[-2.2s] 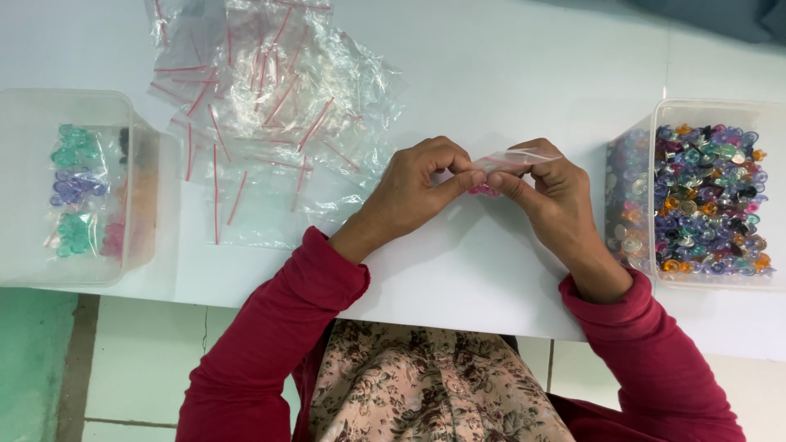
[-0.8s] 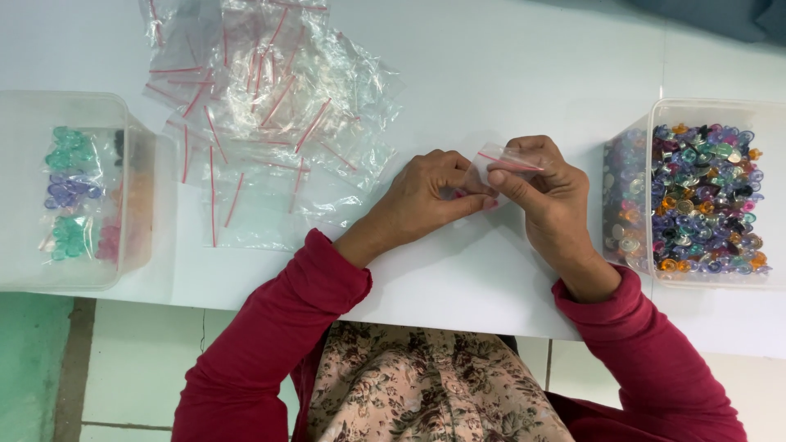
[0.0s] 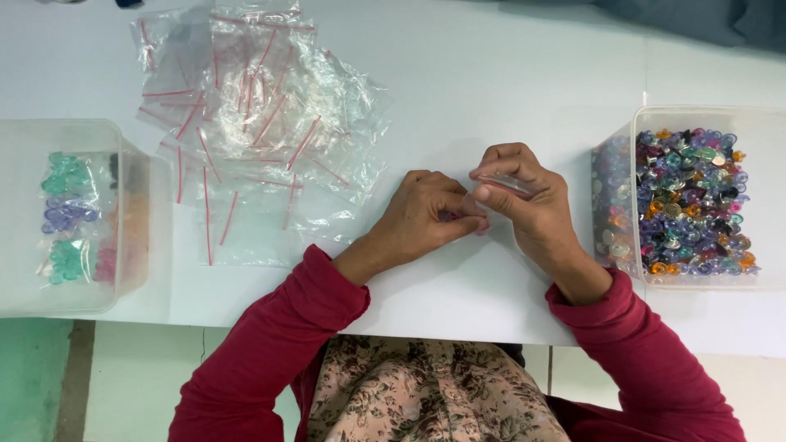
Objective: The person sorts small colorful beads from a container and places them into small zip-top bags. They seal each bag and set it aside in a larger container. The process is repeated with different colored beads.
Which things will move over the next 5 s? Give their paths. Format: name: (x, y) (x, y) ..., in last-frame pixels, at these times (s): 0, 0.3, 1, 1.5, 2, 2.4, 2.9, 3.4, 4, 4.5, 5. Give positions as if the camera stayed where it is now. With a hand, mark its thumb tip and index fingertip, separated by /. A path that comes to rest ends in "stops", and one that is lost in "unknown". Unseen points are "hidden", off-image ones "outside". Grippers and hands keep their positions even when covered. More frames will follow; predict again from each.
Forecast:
small zip-top bag of pink beads: (491, 199) (468, 163) (483, 153) (475, 159) (501, 170) (501, 182) (488, 174) (486, 178) stops
left hand: (486, 223)/(483, 223) (475, 195)/(479, 187) (466, 182)/(467, 172) (465, 182)/(465, 174) (474, 195)/(471, 192) (477, 201)/(471, 197) (475, 192)/(471, 194) (474, 196)/(468, 199) (468, 182)/(465, 175) (462, 172)/(462, 165) (463, 177)/(463, 173)
right hand: (473, 190)/(473, 176) (477, 186)/(479, 177) (496, 172)/(494, 173) (486, 179)/(485, 174) (468, 194)/(469, 183) (490, 182)/(491, 173) (483, 185)/(483, 173) (485, 185)/(486, 180) (488, 188)/(490, 181) (505, 172)/(502, 164) (505, 175)/(503, 168)

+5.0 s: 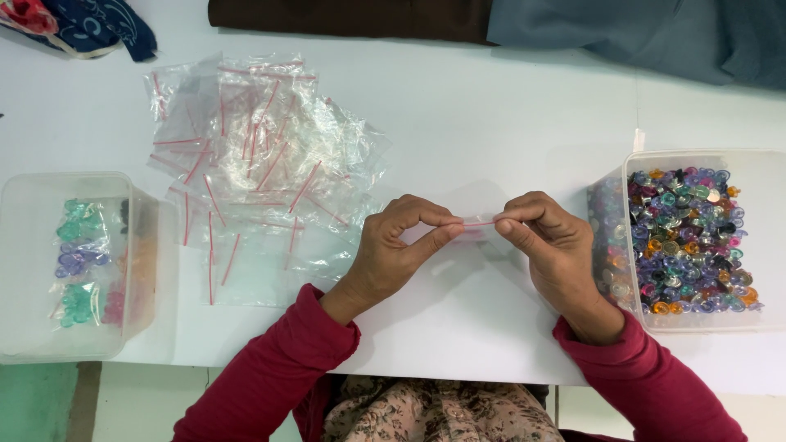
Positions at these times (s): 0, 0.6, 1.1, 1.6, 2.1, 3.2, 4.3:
small zip-top bag of pink beads: (475, 228) (481, 237) (479, 240) (483, 248) (485, 253) (372, 257) (14, 368)
left hand: (457, 230)/(457, 226) (475, 246)/(475, 239) (474, 251)/(474, 246) (467, 250)/(469, 243) (469, 250)/(469, 246) (329, 247)/(328, 251) (5, 328)/(3, 343)
right hand: (499, 223)/(497, 216) (495, 239)/(493, 230) (491, 242)/(489, 235) (457, 263)/(458, 253) (446, 270)/(453, 265) (410, 248)/(401, 263) (61, 345)/(56, 328)

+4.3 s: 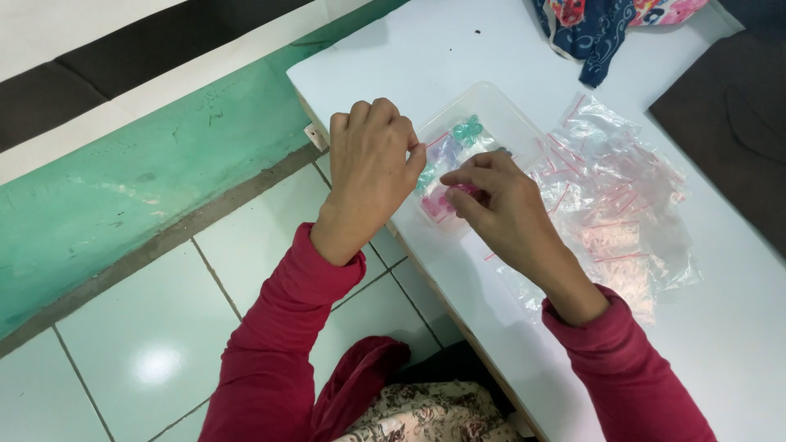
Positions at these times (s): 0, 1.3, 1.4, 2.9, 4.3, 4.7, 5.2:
small zip-top bag of pink beads: (452, 187) (453, 206) stops
left hand: (417, 146)/(407, 153) (574, 225)/(569, 211) (655, 299)/(649, 277) outside outside outside outside
right hand: (451, 192)/(448, 178) (676, 303)/(676, 265) (781, 401)/(778, 358) outside outside outside outside

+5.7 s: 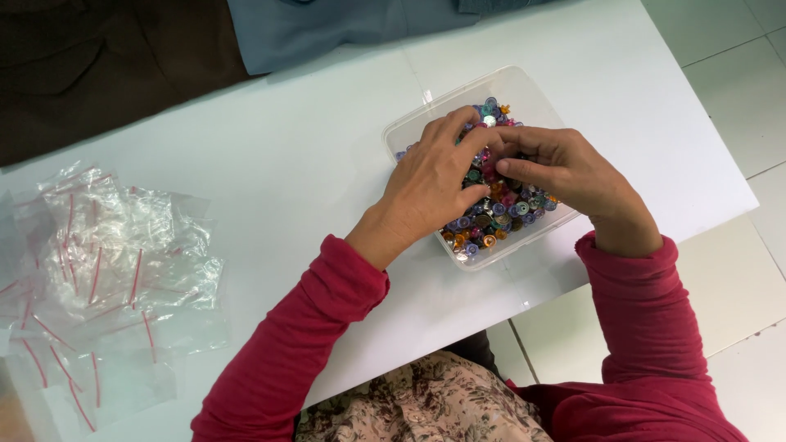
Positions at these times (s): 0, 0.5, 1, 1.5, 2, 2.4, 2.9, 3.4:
orange bead: hidden hidden hidden hidden (472, 181) (450, 172) (331, 238) (330, 231)
left hand: (484, 189)/(496, 136) (486, 203)/(485, 183) (476, 194)/(475, 182) (472, 180)/(476, 171) (463, 157)/(463, 142) (447, 181)/(448, 160) (331, 247)/(324, 237) (315, 227)/(314, 210)
right hand: (495, 166)/(480, 133) (496, 163)/(477, 134) (497, 196)/(490, 183) (506, 178)/(496, 168) (487, 184)/(479, 172) (475, 190)/(458, 164) (354, 238)/(341, 234) (353, 247)/(333, 241)

